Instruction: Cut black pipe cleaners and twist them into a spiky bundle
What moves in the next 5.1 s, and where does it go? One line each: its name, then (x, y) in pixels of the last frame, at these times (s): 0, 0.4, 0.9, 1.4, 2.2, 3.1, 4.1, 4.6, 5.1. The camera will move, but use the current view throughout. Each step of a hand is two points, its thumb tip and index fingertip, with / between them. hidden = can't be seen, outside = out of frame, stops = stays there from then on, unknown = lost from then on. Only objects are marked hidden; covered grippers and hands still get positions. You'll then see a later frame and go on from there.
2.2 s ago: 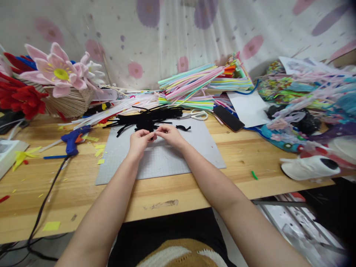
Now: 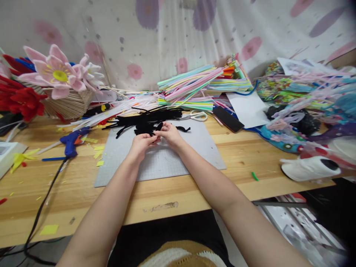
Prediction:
left hand: (160, 137)/(153, 140) (158, 137)/(154, 136) (156, 132)/(157, 130) (162, 141)/(159, 143) (162, 138)/(157, 132) (161, 135)/(161, 138) (160, 134)/(159, 132) (164, 136)/(163, 139) (156, 132)/(154, 131)
right hand: (153, 133)/(159, 127) (154, 131)/(163, 127) (157, 127)/(168, 125) (154, 137)/(161, 127) (158, 128)/(169, 123) (158, 131)/(168, 125) (159, 127)/(169, 124) (158, 131)/(166, 125) (155, 140)/(158, 135)

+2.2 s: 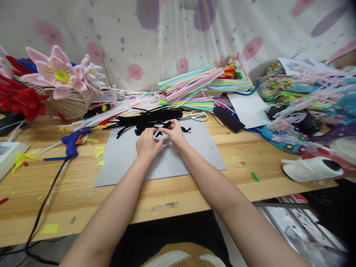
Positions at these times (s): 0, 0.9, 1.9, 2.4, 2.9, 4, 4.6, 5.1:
black pipe cleaner twisted bundle: (162, 129) (164, 128) (163, 127) (162, 132) (156, 134) (153, 133) stops
left hand: (163, 137)/(157, 132) (161, 135)/(162, 138) (160, 133)/(159, 131) (164, 136)/(163, 139) (156, 132)/(154, 131) (154, 131)/(150, 131) (152, 130)/(150, 132) (155, 132)/(151, 133)
right hand: (159, 128)/(169, 123) (159, 131)/(169, 125) (159, 127)/(170, 124) (158, 131)/(166, 124) (155, 140)/(158, 135) (154, 135)/(154, 140) stops

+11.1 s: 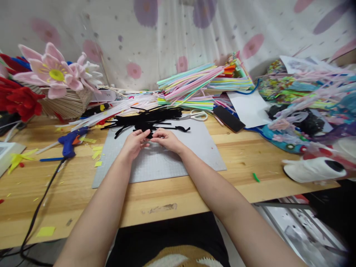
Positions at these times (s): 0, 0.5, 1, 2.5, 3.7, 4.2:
left hand: (152, 131)/(147, 134) (152, 125)/(147, 130) (157, 131)/(151, 134) (153, 128)/(150, 134) (151, 127)/(149, 134) (154, 134)/(154, 136)
right hand: (150, 140)/(153, 140) (151, 134)/(152, 138) (150, 136)/(153, 140) (156, 137)/(160, 141) (152, 133)/(154, 140) (155, 132)/(158, 139)

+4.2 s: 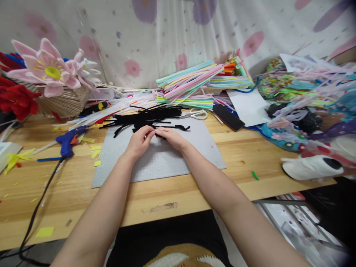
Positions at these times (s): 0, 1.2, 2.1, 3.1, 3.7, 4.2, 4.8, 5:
black pipe cleaner twisted bundle: (157, 133) (153, 132) (149, 129) (152, 132) stops
left hand: (154, 133)/(154, 135) (155, 128)/(150, 135) (146, 123)/(146, 132) (154, 128)/(152, 132) (155, 132)/(144, 137) (153, 134)/(152, 135) (151, 134)/(152, 128) (153, 133)/(153, 128)
right hand: (155, 131)/(158, 138) (153, 134)/(157, 137) (152, 135)/(153, 139) (150, 139)/(152, 139) (149, 141)/(153, 143) (153, 136)/(154, 137) stops

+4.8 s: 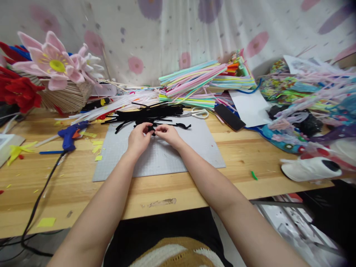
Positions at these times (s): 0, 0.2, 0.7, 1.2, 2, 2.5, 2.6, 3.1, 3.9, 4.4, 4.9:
black pipe cleaner twisted bundle: (153, 131) (153, 130) (154, 130) (152, 131) (150, 133) (187, 113) (194, 117) (187, 120) stops
short black pipe cleaner piece: hidden hidden hidden hidden hidden (148, 130) (148, 130) (146, 131) (155, 140) (155, 140) (160, 133)
left hand: (152, 131)/(153, 125) (154, 130)/(154, 125) (152, 130)/(154, 125) (153, 131)/(154, 131) (155, 128)/(150, 132) (142, 122)/(143, 124) (142, 124)/(144, 125) (145, 132)/(146, 130) (145, 131)/(149, 129) (147, 127)/(146, 119) (162, 136)/(162, 130)
right hand: (155, 132)/(155, 132) (154, 133)/(156, 133) (156, 132)/(157, 132) (155, 133)/(156, 134) (149, 138)/(151, 139) (189, 120)/(188, 119) (195, 123)/(193, 121) (191, 127)/(188, 123) (169, 124)/(166, 121) (185, 121)/(185, 120) (166, 134)/(166, 133)

